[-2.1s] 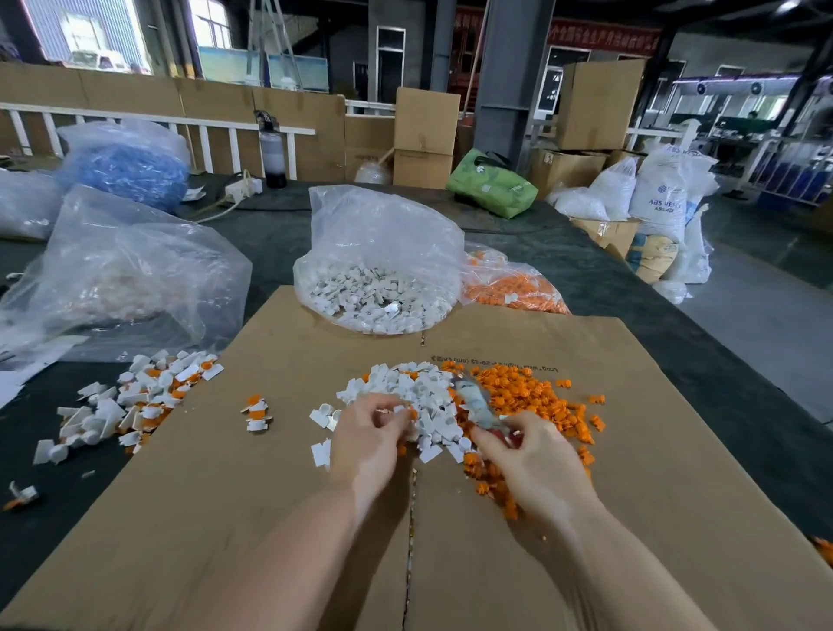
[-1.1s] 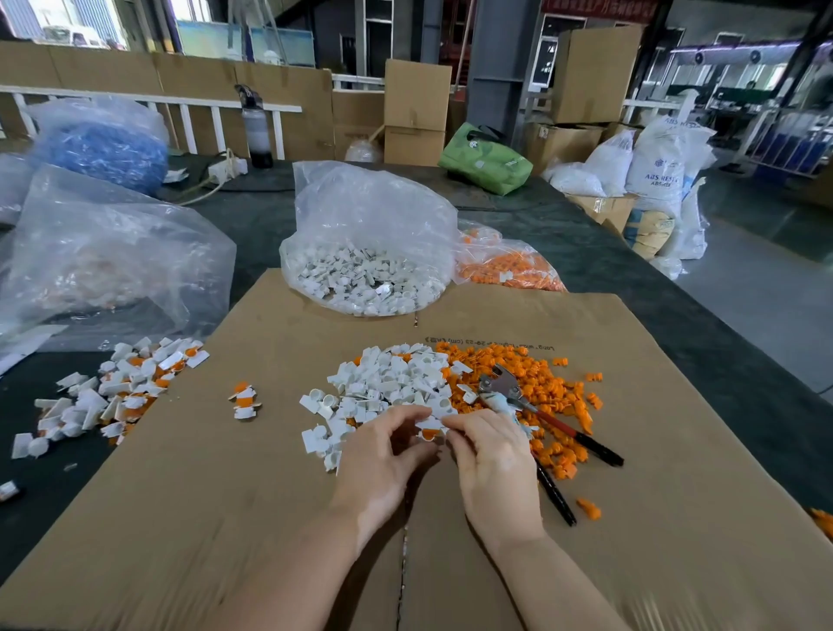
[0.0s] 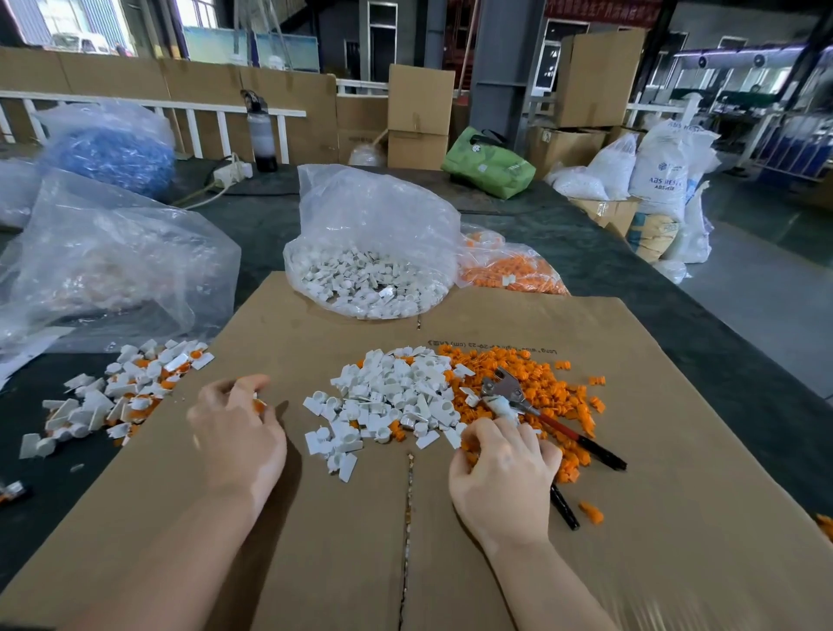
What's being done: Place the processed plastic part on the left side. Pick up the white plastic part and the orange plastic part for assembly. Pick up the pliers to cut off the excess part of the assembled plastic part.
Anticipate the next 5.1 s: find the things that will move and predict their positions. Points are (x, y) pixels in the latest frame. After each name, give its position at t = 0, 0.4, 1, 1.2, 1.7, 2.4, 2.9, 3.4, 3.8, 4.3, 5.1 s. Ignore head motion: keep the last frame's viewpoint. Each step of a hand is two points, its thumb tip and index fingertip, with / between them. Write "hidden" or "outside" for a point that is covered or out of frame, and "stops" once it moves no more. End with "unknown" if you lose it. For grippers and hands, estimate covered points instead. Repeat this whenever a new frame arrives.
white and orange plastic part: hidden hidden hidden (435, 430) (430, 425) (434, 433) (425, 430) (428, 432) (428, 432) (427, 431) (424, 416)
left hand: (264, 405)/(269, 381) (421, 422)/(428, 410) (407, 414)/(437, 394) (439, 430)/(443, 414) (433, 422)/(433, 414) (430, 432)/(431, 432) (417, 426)/(425, 423) (421, 430)/(430, 424) (422, 430)/(429, 425) (430, 427)/(431, 426) (424, 410)/(426, 420)
right hand: (464, 463)/(469, 451) (461, 454)/(467, 450) (460, 446)/(450, 420) (465, 434)/(455, 416) (463, 425)/(459, 425) (446, 443)/(460, 463) (440, 444)/(443, 447) (439, 442)/(433, 420) (439, 442)/(432, 421) (439, 442)/(432, 423) (522, 433)/(545, 421)

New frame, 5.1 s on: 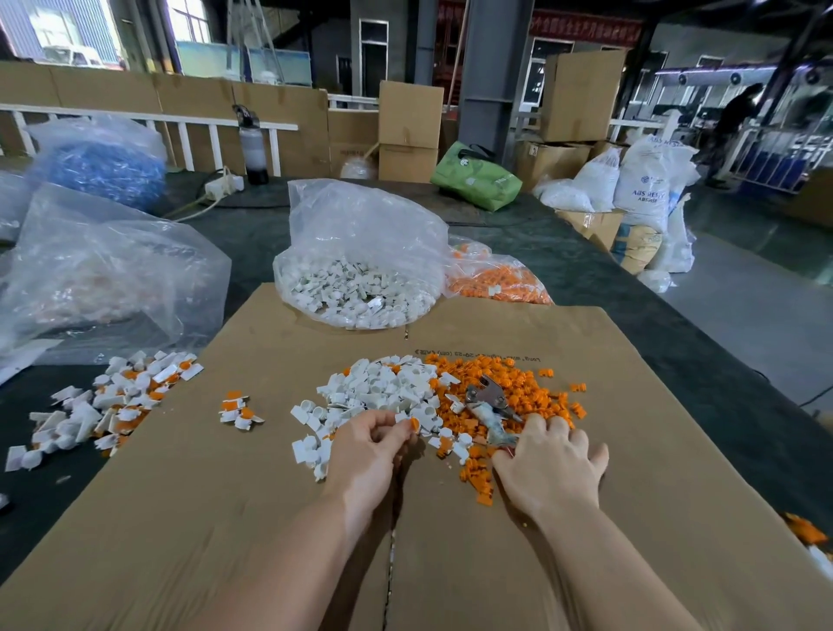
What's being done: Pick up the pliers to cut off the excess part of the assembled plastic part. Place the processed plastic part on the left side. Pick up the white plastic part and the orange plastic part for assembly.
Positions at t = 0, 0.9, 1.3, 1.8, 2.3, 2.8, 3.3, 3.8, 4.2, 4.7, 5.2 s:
pliers with red and black handles: (508, 429) (440, 436) (443, 435) (447, 429) (503, 418) (512, 417) stops
white and orange plastic part: (410, 423) (389, 394) (393, 394) (393, 385) (399, 424) (413, 430) (412, 433) (411, 438) (288, 389) (269, 395) (250, 401)
left hand: (410, 417)/(411, 427) (386, 395)/(387, 404) (390, 396)/(389, 407) (390, 389)/(392, 400) (392, 414)/(404, 408) (406, 424)/(414, 419) (420, 445)/(417, 416) (423, 447)/(418, 423) (295, 390)/(301, 377) (297, 396)/(295, 375) (424, 433)/(416, 420)
right hand: (505, 439)/(528, 427) (429, 431)/(441, 457) (426, 426)/(440, 448) (427, 426)/(444, 446) (490, 413)/(526, 404) (422, 445)/(419, 439) (431, 438)/(427, 430) (425, 440)/(428, 445) (457, 431)/(450, 427) (447, 452)/(446, 447) (445, 454)/(446, 450)

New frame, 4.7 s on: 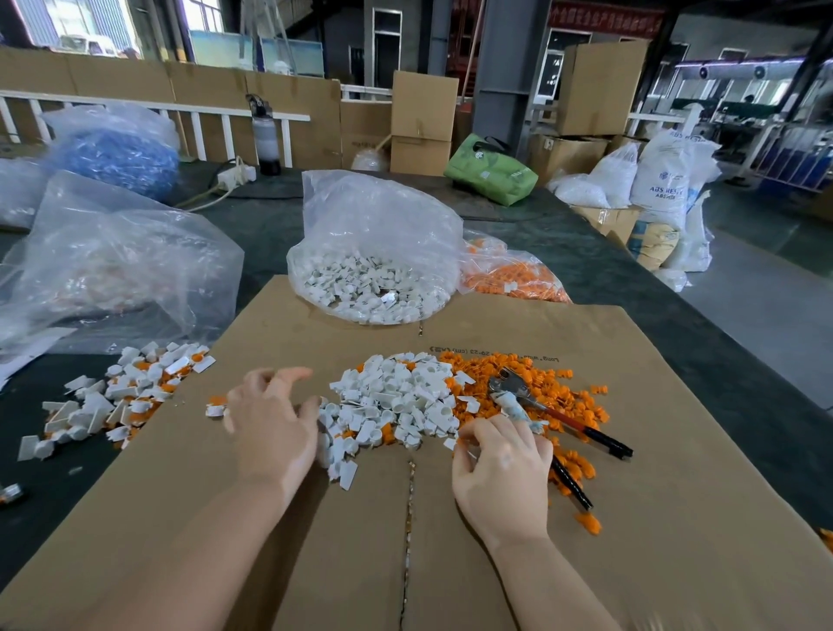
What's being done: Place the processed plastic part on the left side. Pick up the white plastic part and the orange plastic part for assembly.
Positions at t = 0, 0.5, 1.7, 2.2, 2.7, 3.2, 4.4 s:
white and orange plastic part: (282, 391) (262, 397) stops
left hand: (311, 392)/(309, 371) (440, 434)/(432, 420) (432, 424)/(437, 402) (434, 420)/(436, 423) (422, 423)/(439, 404) (431, 441)/(442, 425) (433, 426)/(438, 420)
right hand: (463, 454)/(463, 449) (461, 456)/(463, 452) (455, 433)/(461, 441) (456, 431)/(460, 441) (451, 432)/(459, 446) (449, 447)/(463, 460) (439, 442)/(434, 421)

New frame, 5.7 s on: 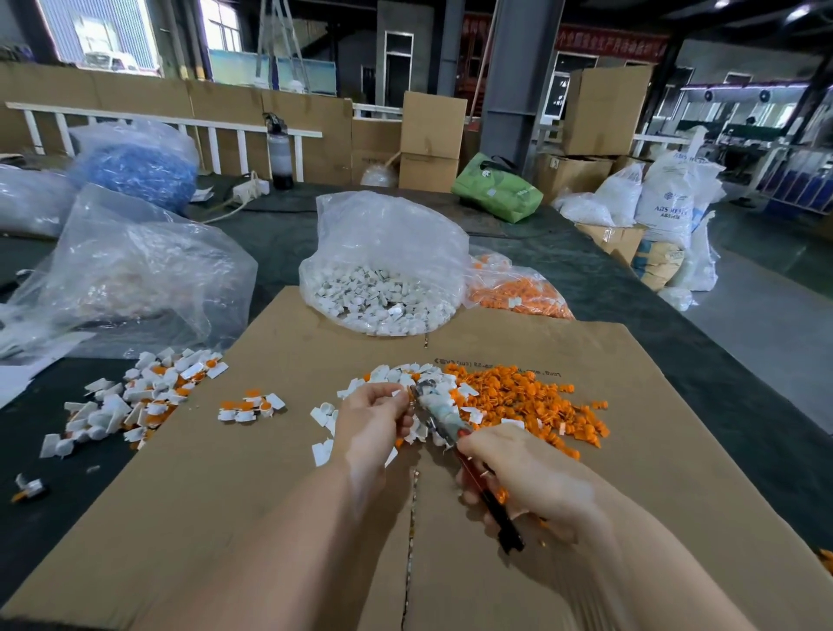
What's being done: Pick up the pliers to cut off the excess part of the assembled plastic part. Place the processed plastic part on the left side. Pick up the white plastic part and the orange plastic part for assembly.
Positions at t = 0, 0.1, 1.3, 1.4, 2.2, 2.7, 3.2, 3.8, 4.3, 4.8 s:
pliers with red and black handles: (459, 438) (458, 440) (531, 434) (531, 434) (531, 434) (531, 434) (531, 434) (523, 425) stops
white and orange plastic part: (409, 397) (409, 397) (446, 446) (448, 441) (445, 454) (448, 453) (445, 459) (333, 398) (256, 423) (256, 423)
left hand: (402, 393)/(404, 388) (402, 394)/(406, 390) (438, 428)/(452, 425) (438, 436)/(452, 426) (450, 468)/(454, 441) (460, 464)/(450, 436) (452, 470)/(454, 446) (339, 396)/(343, 387) (464, 452)/(465, 446) (511, 481)/(520, 474)
right hand: (457, 444)/(460, 477) (451, 444)/(459, 475) (458, 453)/(452, 439) (457, 448)/(452, 451) (454, 460)/(454, 468) (469, 448)/(461, 447) (454, 458)/(459, 474) (510, 432)/(508, 434) (522, 428)/(521, 422) (531, 430)/(523, 423)

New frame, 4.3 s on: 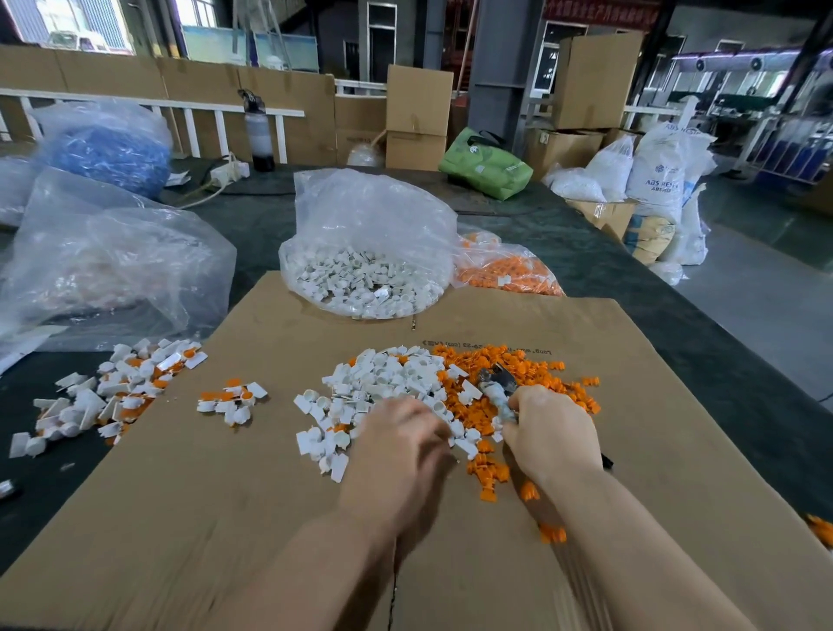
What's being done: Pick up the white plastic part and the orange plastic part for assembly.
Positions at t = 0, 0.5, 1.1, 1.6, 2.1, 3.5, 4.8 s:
white and orange plastic part: hidden hidden (437, 402) (424, 437) (449, 419) (448, 426) (445, 432)
left hand: (452, 434)/(453, 428) (500, 462)/(510, 454) (441, 400)/(447, 393) (422, 431)/(423, 418) (450, 413)/(461, 401) (438, 420)/(438, 419) (445, 430)/(453, 430)
right hand: (512, 408)/(511, 402) (521, 410)/(513, 402) (455, 441)/(444, 406) (469, 424)/(468, 401) (457, 439)/(453, 407) (465, 424)/(461, 416) (457, 445)/(469, 460)

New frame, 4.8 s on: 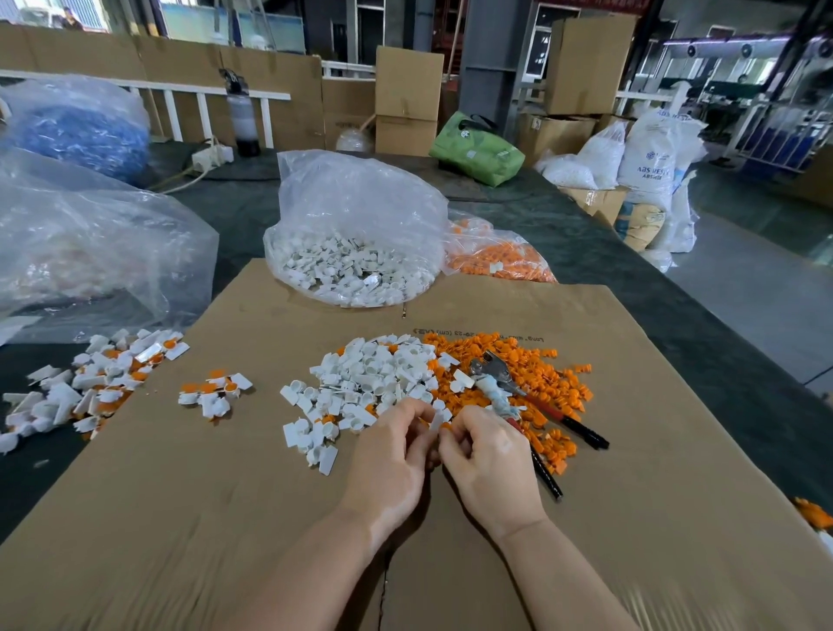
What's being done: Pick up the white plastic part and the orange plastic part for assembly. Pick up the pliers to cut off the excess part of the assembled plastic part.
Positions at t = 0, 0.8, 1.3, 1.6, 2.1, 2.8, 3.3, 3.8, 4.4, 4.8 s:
pliers with red and black handles: (515, 402) (515, 402) (515, 402) (515, 402) (511, 406) (453, 410) (445, 414) (456, 417) (452, 420) (508, 403)
white and orange plastic part: (436, 422) (429, 417) (429, 417) (430, 417) (425, 412) (394, 370) (393, 369) (398, 373) (397, 381) (414, 408)
left hand: (436, 419)/(445, 419) (422, 421)/(440, 401) (428, 412)/(438, 402) (430, 414)/(436, 406) (422, 411)/(430, 402) (393, 371)/(392, 362) (387, 371)/(387, 364) (392, 373)/(395, 365) (393, 380)/(395, 372) (409, 405)/(418, 385)
right hand: (448, 435)/(461, 450) (437, 423)/(431, 402) (438, 423)/(430, 404) (438, 424)/(435, 401) (505, 412)/(531, 403) (451, 402)/(465, 435) (434, 396)/(441, 432) (429, 399)/(455, 432) (426, 416)/(445, 430) (490, 399)/(523, 378)

